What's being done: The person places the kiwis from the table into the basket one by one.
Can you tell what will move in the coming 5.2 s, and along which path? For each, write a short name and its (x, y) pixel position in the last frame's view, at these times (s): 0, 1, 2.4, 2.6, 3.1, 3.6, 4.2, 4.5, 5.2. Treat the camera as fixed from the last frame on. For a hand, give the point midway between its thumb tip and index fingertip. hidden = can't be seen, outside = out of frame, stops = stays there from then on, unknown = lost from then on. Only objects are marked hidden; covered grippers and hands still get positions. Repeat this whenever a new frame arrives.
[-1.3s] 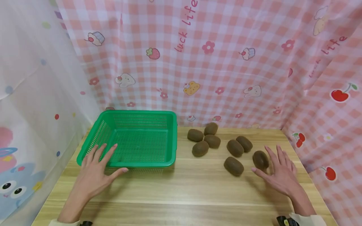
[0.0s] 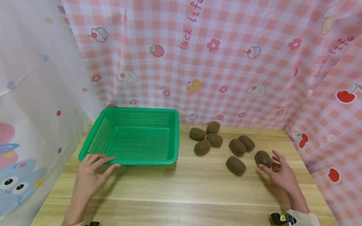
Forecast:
brown kiwi: (263, 159) (263, 160) (262, 153) (260, 152) (246, 151) (235, 147) (225, 145) (218, 144) (208, 142)
right hand: (261, 156) (258, 155) (258, 150) (255, 149) (242, 148) (231, 144) (221, 141) (216, 140) (206, 138)

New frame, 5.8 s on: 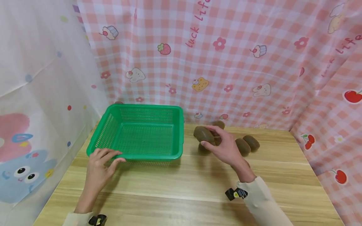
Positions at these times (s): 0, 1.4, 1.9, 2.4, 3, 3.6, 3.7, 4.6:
brown kiwi: (204, 135) (183, 134) (177, 138) (135, 125) stops
right hand: (201, 133) (177, 133) (171, 137) (172, 137) (175, 139) (181, 138) (182, 139) (208, 138)

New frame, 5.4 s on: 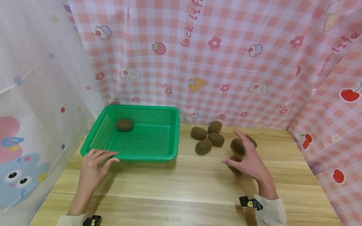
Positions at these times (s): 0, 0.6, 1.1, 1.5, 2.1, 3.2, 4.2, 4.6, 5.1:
brown kiwi: (236, 165) (236, 165) (236, 165) (236, 165) (238, 164) (231, 158) (219, 156) (208, 154) (197, 150)
right hand: (225, 143) (231, 150) (233, 156) (232, 160) (233, 160) (225, 153) (214, 152) (205, 151) (195, 148)

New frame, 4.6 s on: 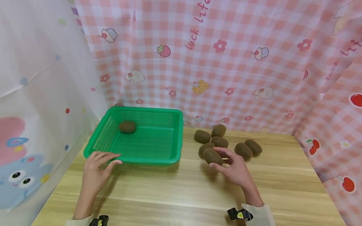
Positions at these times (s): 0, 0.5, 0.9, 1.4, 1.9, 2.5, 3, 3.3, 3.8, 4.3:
brown kiwi: (213, 158) (201, 154) (197, 149) (191, 145) (182, 141) (173, 139) (170, 141) (168, 143) (152, 151) (152, 151)
right hand: (209, 154) (198, 151) (193, 146) (188, 143) (178, 139) (170, 138) (167, 139) (165, 141) stops

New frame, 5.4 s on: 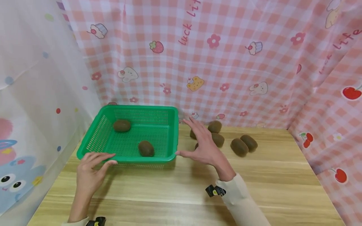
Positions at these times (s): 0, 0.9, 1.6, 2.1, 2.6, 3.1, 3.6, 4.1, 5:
brown kiwi: (249, 143) (249, 143) (249, 143) (249, 143) (249, 143) (249, 143) (251, 142) (251, 142) (257, 139)
right hand: (179, 135) (207, 130) (227, 127) (245, 126) (255, 132) (253, 136) (248, 138) (248, 139) (254, 136)

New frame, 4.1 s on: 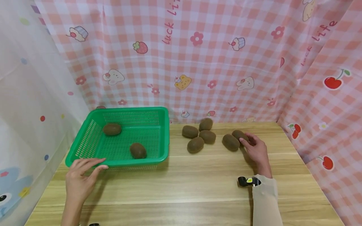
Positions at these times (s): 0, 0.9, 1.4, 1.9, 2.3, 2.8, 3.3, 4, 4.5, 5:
brown kiwi: (240, 137) (245, 134) (244, 131) (239, 129) (235, 128) (227, 129) (223, 128) (218, 129) (213, 130) (208, 132)
right hand: (239, 134) (244, 131) (243, 128) (239, 127) (235, 126) (227, 125) (223, 126) (217, 126) (213, 127) (207, 129)

